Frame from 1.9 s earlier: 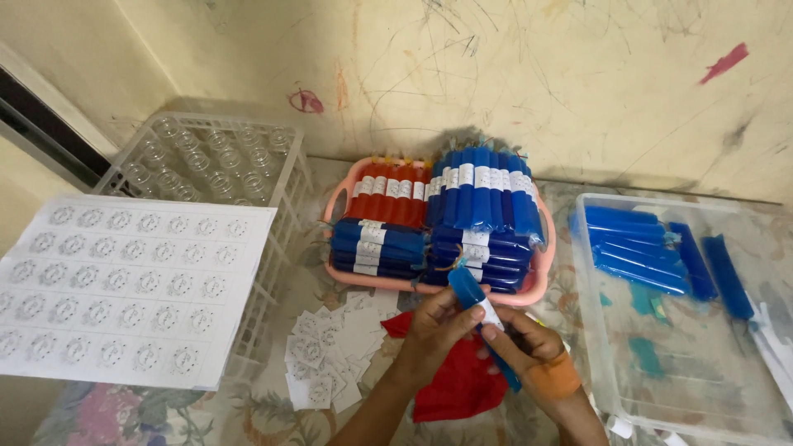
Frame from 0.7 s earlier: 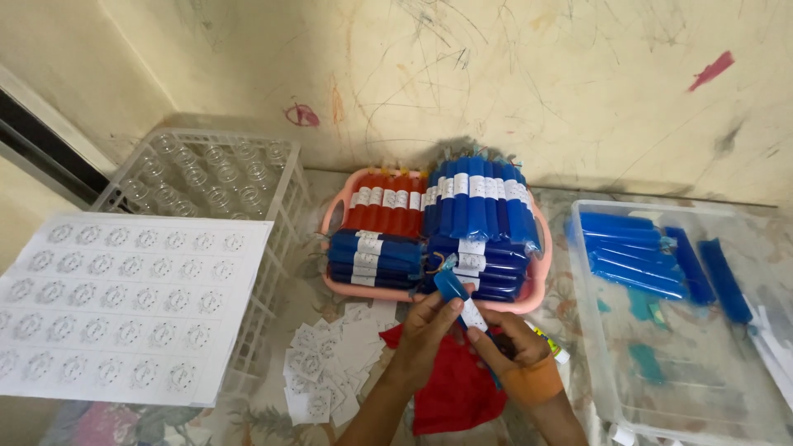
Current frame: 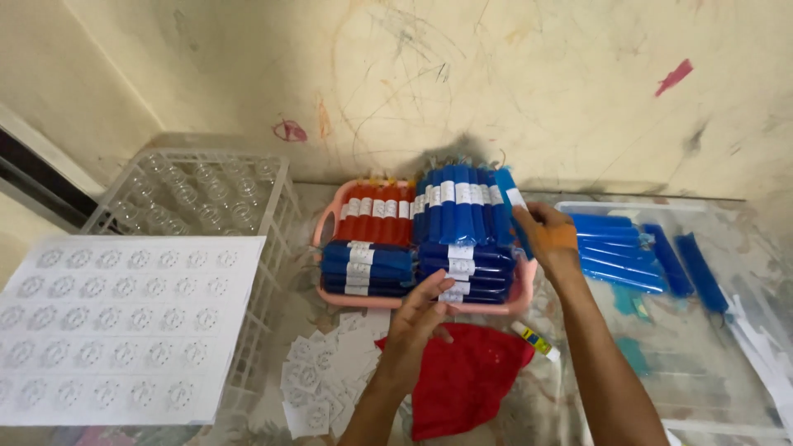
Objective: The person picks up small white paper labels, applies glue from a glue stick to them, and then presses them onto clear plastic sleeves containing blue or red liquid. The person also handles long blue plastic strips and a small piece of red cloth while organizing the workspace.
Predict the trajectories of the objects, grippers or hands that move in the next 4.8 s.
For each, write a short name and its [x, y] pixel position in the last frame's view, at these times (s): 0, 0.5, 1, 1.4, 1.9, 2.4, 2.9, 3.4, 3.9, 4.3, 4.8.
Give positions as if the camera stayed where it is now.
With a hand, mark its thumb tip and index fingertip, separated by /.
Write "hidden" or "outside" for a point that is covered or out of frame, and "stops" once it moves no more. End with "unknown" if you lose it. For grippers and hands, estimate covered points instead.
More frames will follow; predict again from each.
labeled blue liquid sleeve: [517, 208] [492, 202] [495, 200] [497, 206] stops
left hand: [443, 304]/[442, 272] [435, 303]/[438, 270] [438, 303]/[442, 272] [439, 302]/[442, 273] [433, 301]/[438, 271] [405, 293]/[414, 264] [331, 309]/[345, 303] [339, 378]/[327, 340] [307, 363]/[319, 339] [306, 360]/[308, 330] [305, 359]/[304, 338]
right hand: [516, 207]/[513, 214] [484, 195]/[499, 195] [486, 192]/[499, 193] [506, 196]/[501, 189] [528, 186]/[511, 184] [530, 201]/[531, 193] [444, 371]/[436, 337] [438, 386]/[431, 358] [439, 387]/[431, 358] [444, 380]/[435, 351] [642, 287]/[631, 264]

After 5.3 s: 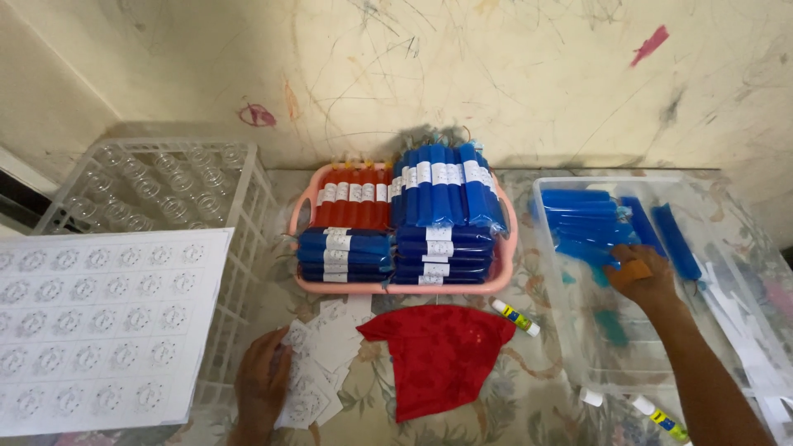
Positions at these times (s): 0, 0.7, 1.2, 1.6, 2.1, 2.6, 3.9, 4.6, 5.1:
flat light blue sleeve: [590, 255] [592, 268] [592, 269] [605, 257] [687, 273] [667, 322] [669, 328] stops
dark blue liquid sleeve: [643, 225] [643, 225] [643, 225] [643, 225] [643, 225] [643, 225] [700, 240] [453, 326] [435, 339]
left hand: [286, 351]/[285, 330] [287, 349]/[288, 330] [289, 352]/[289, 332] [288, 351]/[288, 331] [286, 353]/[286, 332] [288, 351]/[289, 332] [287, 350]/[288, 329] [375, 330]/[375, 308] [391, 318]/[387, 309]
right hand: [605, 264]/[612, 250] [621, 258]/[623, 258] [609, 294]/[625, 304] [653, 259]/[658, 260] [730, 263]/[738, 262] [704, 360]/[709, 354] [717, 232]/[717, 228] [481, 324]/[472, 308] [469, 318]/[472, 305]

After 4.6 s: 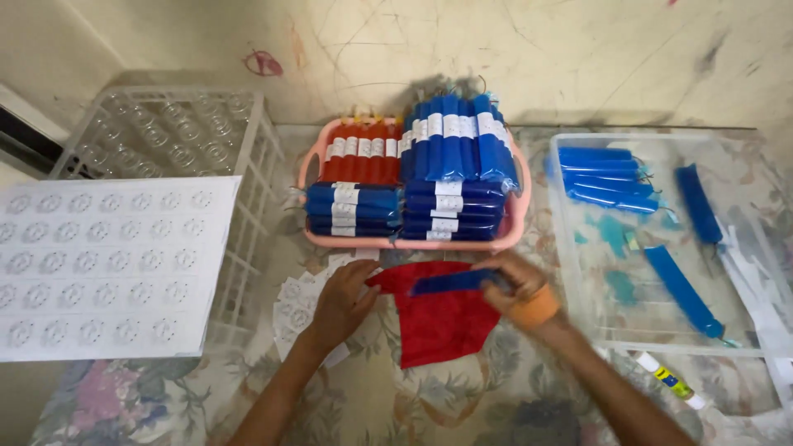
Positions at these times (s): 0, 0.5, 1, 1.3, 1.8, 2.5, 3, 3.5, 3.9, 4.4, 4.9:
dark blue liquid sleeve: [456, 282] [439, 297] hidden hidden hidden hidden hidden hidden hidden hidden hidden
red cloth: [440, 310] [439, 314] [434, 331] [433, 337] [435, 336] [438, 339] [434, 336] stops
left hand: [379, 286]/[379, 266] [395, 277]/[391, 268] [381, 326]/[380, 332] [427, 338]/[434, 305] [416, 326]/[426, 305] [418, 326]/[430, 305] [423, 325]/[429, 304] [421, 325]/[426, 307] [426, 326]/[431, 307] stops
right hand: [485, 283]/[476, 266] [474, 278]/[478, 265] [476, 340]/[477, 340] [435, 340]/[436, 313] [449, 324]/[442, 310] [447, 322]/[440, 308] [445, 324]/[444, 308] stops

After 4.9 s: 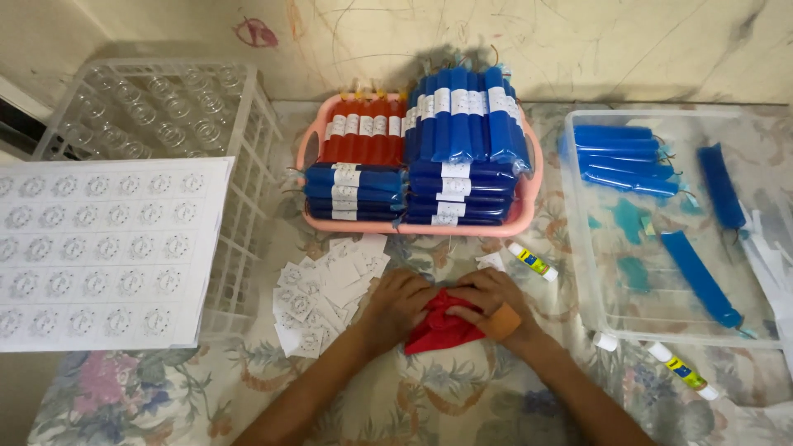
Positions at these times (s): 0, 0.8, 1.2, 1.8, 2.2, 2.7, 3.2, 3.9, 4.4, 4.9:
dark blue liquid sleeve: hidden [435, 303] [445, 301] [446, 295] [449, 289] [448, 305] [456, 318] [445, 313] [445, 309] [447, 299]
red cloth: [441, 322] [437, 317] [442, 313] [440, 304] [440, 304] [440, 304] [440, 304] [440, 304] [432, 295] [441, 291]
left hand: [434, 309]/[438, 290] [408, 269]/[405, 266] [433, 301]/[433, 287] [436, 306]/[437, 284] [435, 312]/[438, 290] [447, 328]/[452, 304] [457, 353]/[455, 302] [447, 345]/[441, 297] [448, 342]/[440, 295] [444, 342]/[436, 289]
right hand: [448, 307]/[448, 293] [457, 314]/[459, 291] [481, 276]/[477, 265] [467, 299]/[469, 284] [467, 293]/[466, 265] [486, 271]/[477, 261] [471, 265]/[471, 270] [446, 267]/[450, 265] [477, 262]/[470, 247] [467, 302]/[465, 279]

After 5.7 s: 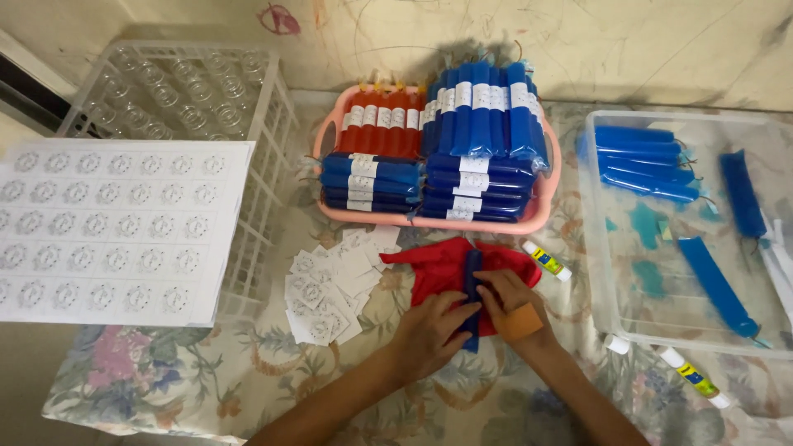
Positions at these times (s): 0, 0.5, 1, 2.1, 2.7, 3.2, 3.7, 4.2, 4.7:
yellow and white glue stick: [546, 260] [536, 251] [542, 258] [524, 243] [522, 223] [505, 226] stops
small white paper label: hidden hidden hidden [398, 245] [465, 247] [474, 247] [475, 250] [483, 242] [476, 242]
left hand: [469, 331]/[476, 303] [420, 306]/[432, 300] [357, 268]/[353, 263] [384, 238]/[404, 221] [453, 239]/[458, 210] [454, 238]/[467, 211] [461, 253]/[466, 214] [468, 252]/[478, 257] [466, 240]/[481, 228]
right hand: [484, 290]/[477, 275] [516, 266]/[514, 254] [554, 265]/[547, 246] [542, 245]/[532, 229] [509, 252]/[506, 230] [494, 258]/[495, 248] [498, 252]/[496, 243] [503, 257]/[501, 247] [501, 257]/[500, 243]

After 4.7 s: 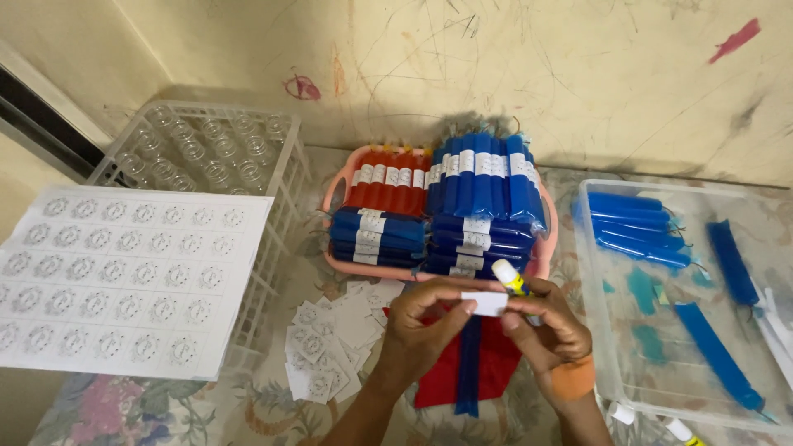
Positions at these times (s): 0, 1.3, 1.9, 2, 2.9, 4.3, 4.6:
yellow and white glue stick: [517, 286] [532, 323] [522, 327] [528, 322] [535, 316] [523, 316] [516, 320]
small white paper label: [484, 302] [495, 296] [507, 295] [502, 296] [491, 291] [500, 288] [500, 286]
left hand: [476, 302]/[490, 291] [481, 308]/[497, 279] [488, 309]/[501, 282] [485, 310]/[496, 278] [477, 298]/[488, 271] [465, 295]/[495, 274] [470, 293]/[494, 270]
right hand: [507, 317]/[506, 303] [523, 332]/[540, 306] [511, 334]/[528, 312] [518, 328]/[535, 306] [525, 316]/[535, 297] [514, 315]/[552, 313] [510, 319]/[550, 318]

